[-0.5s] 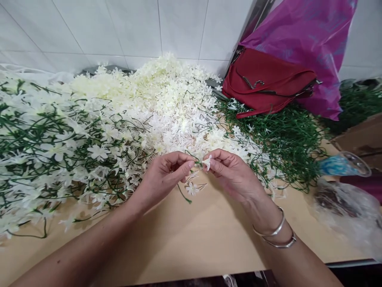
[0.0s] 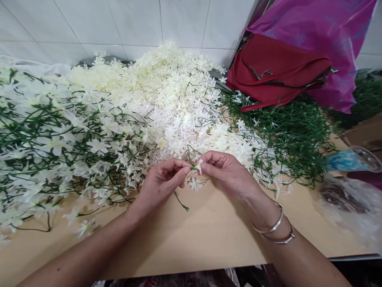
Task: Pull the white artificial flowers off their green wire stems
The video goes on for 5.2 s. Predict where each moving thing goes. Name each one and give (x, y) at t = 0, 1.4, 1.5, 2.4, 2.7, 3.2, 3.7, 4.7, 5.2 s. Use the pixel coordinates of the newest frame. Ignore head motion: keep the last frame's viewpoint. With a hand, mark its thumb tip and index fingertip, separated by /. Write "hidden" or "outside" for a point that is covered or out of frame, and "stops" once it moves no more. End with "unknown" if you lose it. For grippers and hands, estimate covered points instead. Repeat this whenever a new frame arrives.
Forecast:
green branched wire stem: (189, 167) (186, 166) (186, 165) (186, 165) (186, 165) (181, 171) (189, 158) (189, 157) (186, 155)
small white artificial flower: (199, 167) (191, 168) (191, 168) (192, 169) (192, 169) (199, 161) (205, 154) (206, 156) (191, 161)
open white artificial flower: (195, 184) (195, 184) (195, 184) (195, 184) (195, 184) (195, 184) (195, 184) (197, 176) (186, 164)
left hand: (189, 169)/(191, 173) (187, 170)/(187, 177) (187, 170)/(187, 176) (187, 170)/(188, 175) (187, 169)/(188, 174) (182, 165)/(182, 167) (181, 173)/(185, 166) (192, 174)/(191, 178) (183, 162)/(184, 170)
right hand: (198, 166)/(199, 166) (188, 166)/(193, 170) (188, 166)/(192, 170) (189, 167)/(193, 169) (189, 167)/(192, 168) (203, 182)/(206, 182) (210, 158)/(207, 158) (207, 156)/(210, 157) (196, 167)/(194, 168)

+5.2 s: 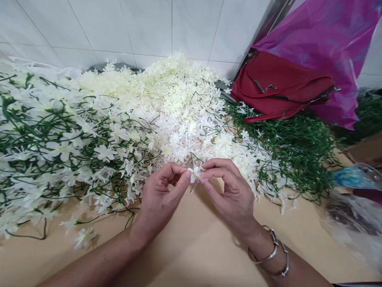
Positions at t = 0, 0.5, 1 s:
green branched wire stem: (193, 164) (193, 165) (191, 171)
small white artificial flower: (198, 171) (201, 173) (208, 166)
open white artificial flower: (193, 175) (200, 175) (207, 166)
left hand: (189, 172)/(190, 180) (195, 177)/(197, 183) (176, 198)/(183, 206)
right hand: (202, 177)/(201, 179) (200, 176)/(201, 169) (211, 165)/(213, 165)

